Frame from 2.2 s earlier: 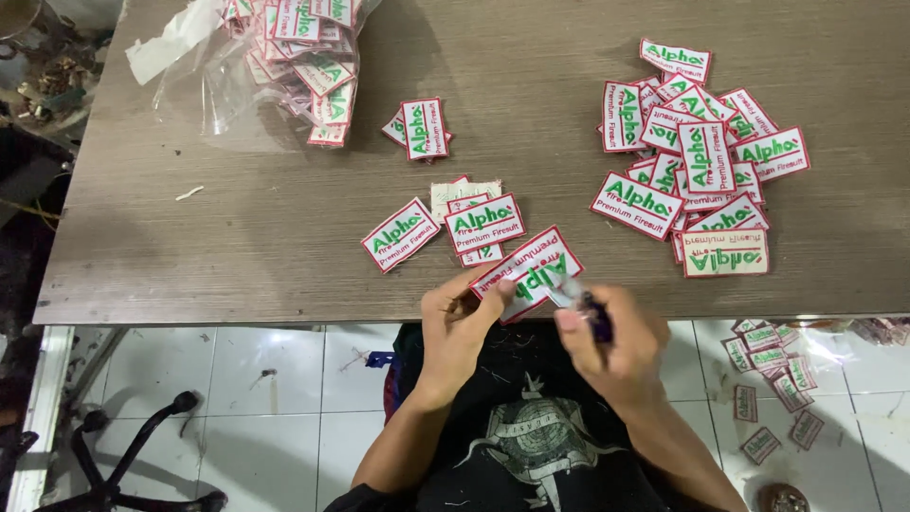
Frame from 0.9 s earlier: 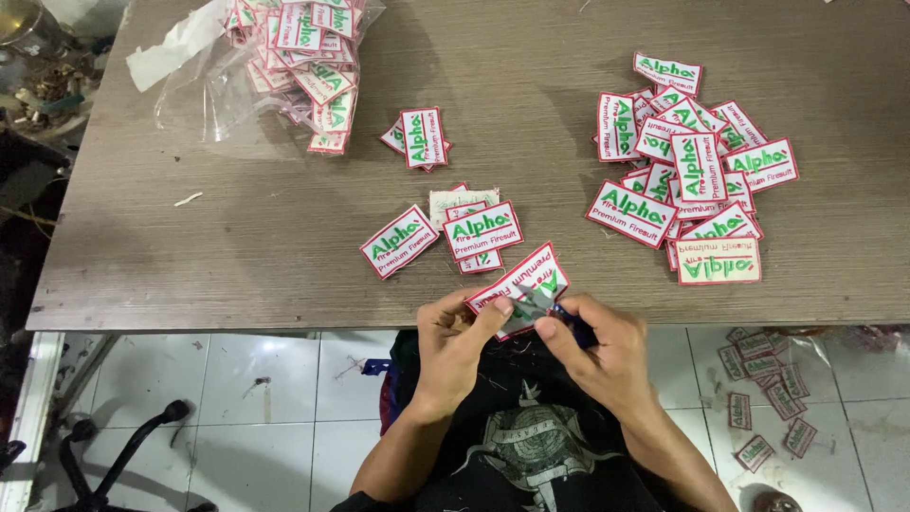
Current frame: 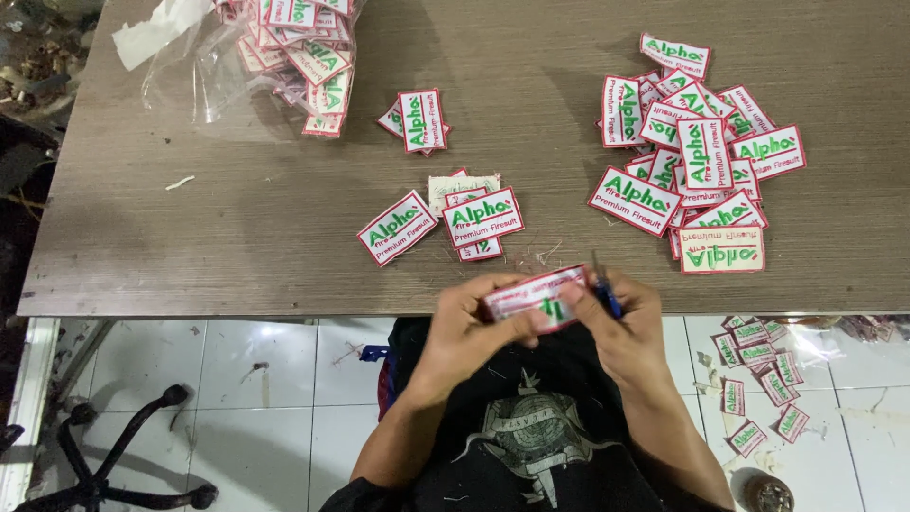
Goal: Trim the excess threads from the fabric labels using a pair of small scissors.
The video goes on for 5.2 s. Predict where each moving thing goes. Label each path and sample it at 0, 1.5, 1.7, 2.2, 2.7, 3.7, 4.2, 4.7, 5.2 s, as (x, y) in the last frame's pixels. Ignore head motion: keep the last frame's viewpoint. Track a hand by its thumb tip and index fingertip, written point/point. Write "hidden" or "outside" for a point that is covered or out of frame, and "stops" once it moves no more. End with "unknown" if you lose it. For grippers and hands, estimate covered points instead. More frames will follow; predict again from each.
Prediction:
small blue-handled thread snips: (603, 289) (584, 279) (598, 289) (587, 305) (605, 295) (597, 293) (689, 209) (646, 219) (599, 268)
red-bordered Alpha fabric label: (537, 300) (523, 264) (523, 273) (517, 279) (517, 277) (517, 277) (655, 133) stops
red-bordered Alpha fabric label: (482, 218) (482, 218) (482, 218) (482, 218) (482, 218) (482, 218) (482, 218) (481, 221) (533, 246)
left hand: (548, 324)/(536, 285) (501, 273)/(503, 258) (497, 271)/(496, 258) (492, 266)/(488, 249) (491, 267)/(488, 252) (495, 270)/(491, 254) (428, 252)/(423, 229) (468, 243)/(444, 245) (493, 272)/(493, 269)
right hand: (555, 276)/(567, 296) (555, 281)/(555, 302) (565, 284)/(556, 289) (553, 292)/(555, 321) (564, 294)/(563, 304) (548, 291)/(549, 302) (668, 186)/(678, 184) (624, 207)/(637, 194) (561, 263)/(561, 266)

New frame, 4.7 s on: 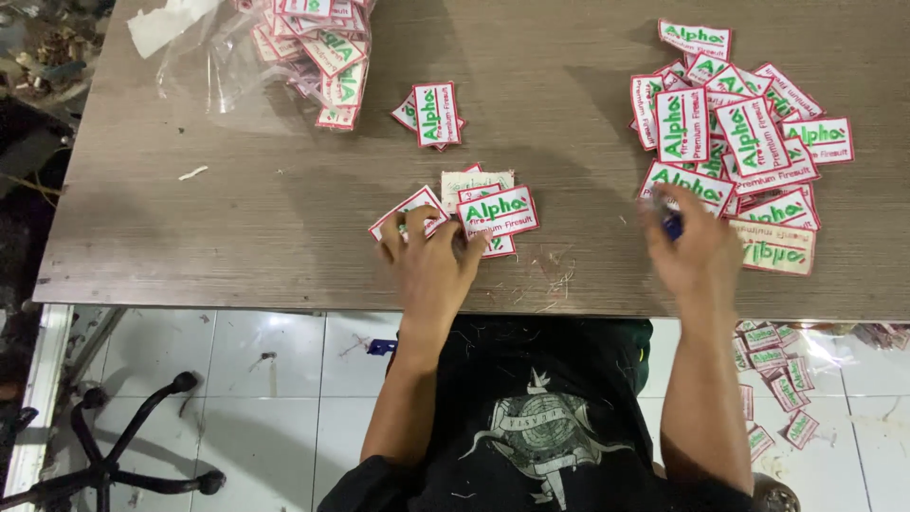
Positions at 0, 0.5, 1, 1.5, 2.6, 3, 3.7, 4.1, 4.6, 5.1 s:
small blue-handled thread snips: (668, 216) (618, 266) (621, 268) (562, 293) (649, 297) (625, 300) (585, 313) (609, 317) (619, 317) (599, 315)
red-bordered Alpha fabric label: (498, 213) (552, 241) (557, 242) (568, 258) (571, 294) (549, 277) (551, 280) (555, 292) (565, 297) (554, 296)
left hand: (484, 236)/(459, 237) (510, 267)/(510, 263) (525, 269)/(524, 256) (517, 291)/(524, 280) (515, 299)/(520, 285) (522, 296)/(531, 286) (517, 304)/(527, 311) (520, 309)/(532, 304) (440, 269)/(450, 247) (519, 292)/(518, 274)
right hand: (646, 203)/(659, 190) (580, 259)/(579, 262) (582, 254)/(582, 281) (545, 298)/(565, 284) (606, 289)/(613, 276) (599, 286)/(596, 289) (566, 323)/(602, 305) (590, 318)/(613, 307) (588, 305)/(592, 319) (568, 299)/(579, 313)

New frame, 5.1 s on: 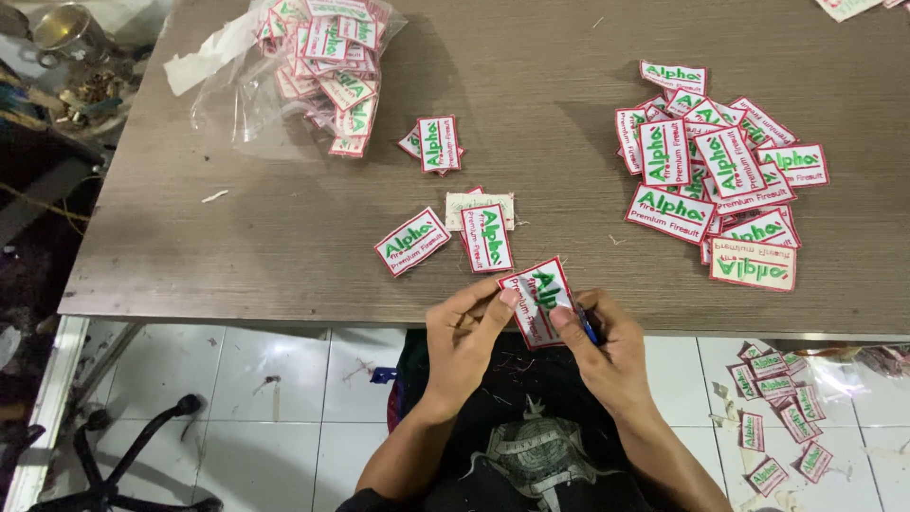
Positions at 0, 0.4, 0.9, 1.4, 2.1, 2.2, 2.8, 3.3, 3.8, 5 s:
small blue-handled thread snips: (584, 321) (581, 321) (590, 322) (564, 315) (561, 322) (561, 323) (553, 311) (672, 225) (718, 133) (587, 154)
red-bordered Alpha fabric label: (542, 303) (542, 298) (524, 307) (465, 314) (475, 318) (474, 318) (469, 299) (541, 146) (619, 64) (553, 152)
left hand: (510, 300)/(509, 284) (448, 294)/(488, 280) (517, 313)/(510, 305) (517, 323)/(506, 305) (526, 333)/(514, 319) (526, 333)/(515, 320) (515, 303)/(508, 316) (562, 153)/(541, 190) (622, 72)/(625, 81) (544, 131)/(551, 139)
right hand: (555, 306)/(566, 320) (553, 314)/(564, 327) (561, 308)/(565, 315) (575, 320)/(557, 324) (566, 320)/(563, 338) (561, 322)/(560, 339) (547, 303)/(550, 316) (677, 220)/(662, 227) (706, 115)/(684, 112) (574, 161)/(589, 145)

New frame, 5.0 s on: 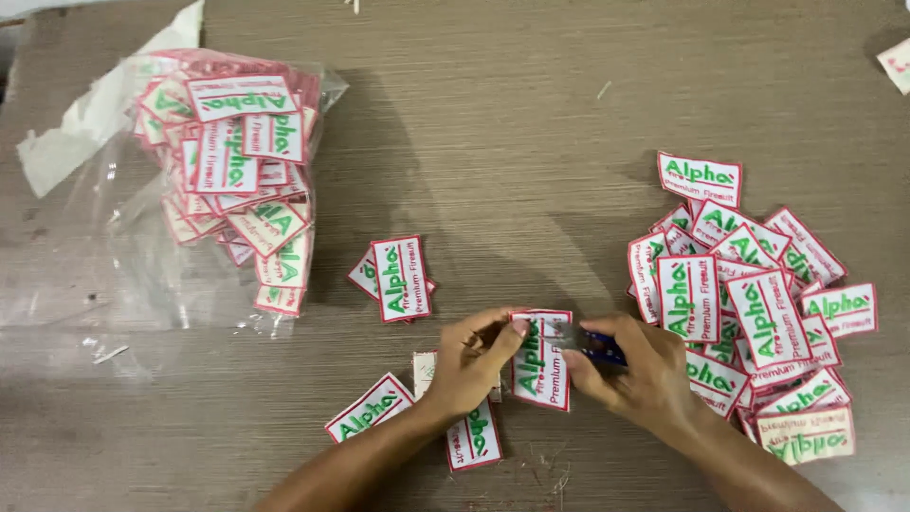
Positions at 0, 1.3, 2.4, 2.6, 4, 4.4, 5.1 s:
small blue-handled thread snips: (589, 344) (602, 326) (592, 340) (592, 341) (585, 343) (577, 343) (610, 314)
right hand: (570, 354)/(589, 326) (583, 332)/(580, 311) (578, 336)/(586, 343) (576, 336)/(586, 346) (570, 339)/(590, 354) (561, 337)/(579, 352) (598, 315)/(587, 322)

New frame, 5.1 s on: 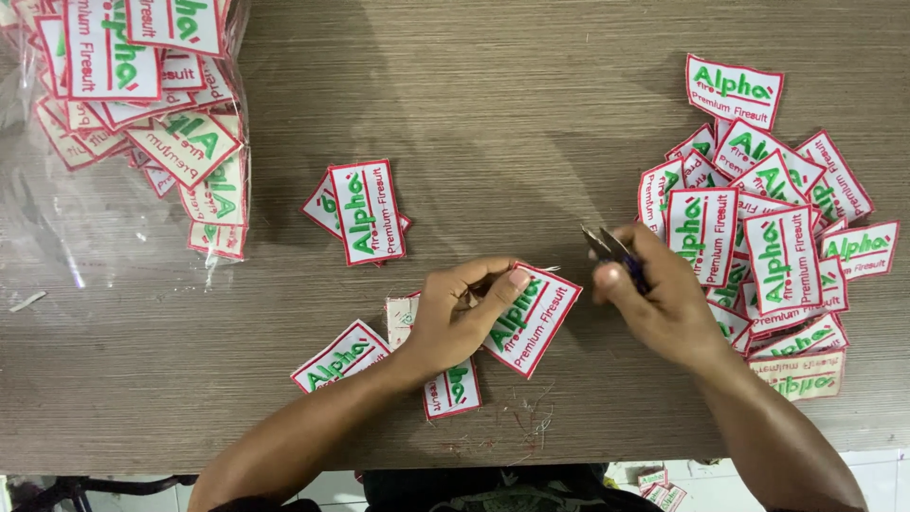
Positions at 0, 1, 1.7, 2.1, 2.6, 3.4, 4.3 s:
small blue-handled thread snips: (620, 259) (592, 294) (582, 290) (598, 293) (606, 291) (606, 282) (598, 285)
right hand: (608, 259)/(593, 267) (566, 283)/(567, 306) (567, 283)/(573, 307) (570, 281)/(579, 309) (575, 277)/(584, 308) (578, 273)/(589, 302) (563, 285)/(563, 295)

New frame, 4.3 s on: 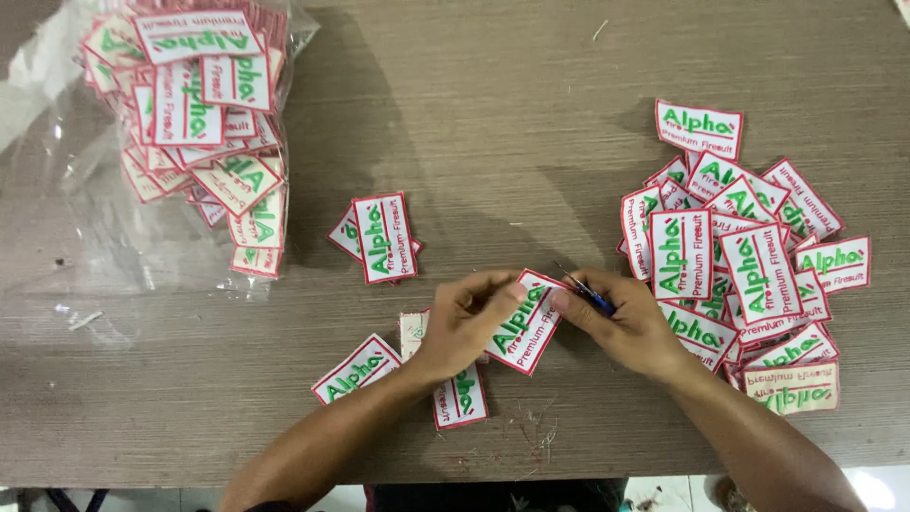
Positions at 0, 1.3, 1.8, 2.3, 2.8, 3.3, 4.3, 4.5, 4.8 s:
small blue-handled thread snips: (587, 293) (643, 252) (603, 274) (587, 298) (611, 293) (586, 302) (612, 281) (626, 279) (595, 286)
red-bordered Alpha fabric label: (525, 323) (564, 252) (533, 273) (563, 318) (567, 326) (567, 332) (550, 284) (545, 291) (516, 272)
left hand: (512, 282)/(529, 293) (513, 283)/(512, 244) (488, 272)/(494, 254) (530, 300)/(534, 291) (534, 301)/(542, 297) (536, 304)/(543, 299) (533, 310)/(533, 293) (527, 312)/(532, 285) (525, 310)/(531, 305)
right hand: (556, 294)/(558, 305) (610, 248)/(608, 260) (573, 279)/(570, 297) (569, 304)/(567, 302) (587, 289)/(577, 309) (572, 295)/(569, 312) (581, 283)/(580, 294) (590, 283)/(591, 286) (568, 298)/(570, 301)

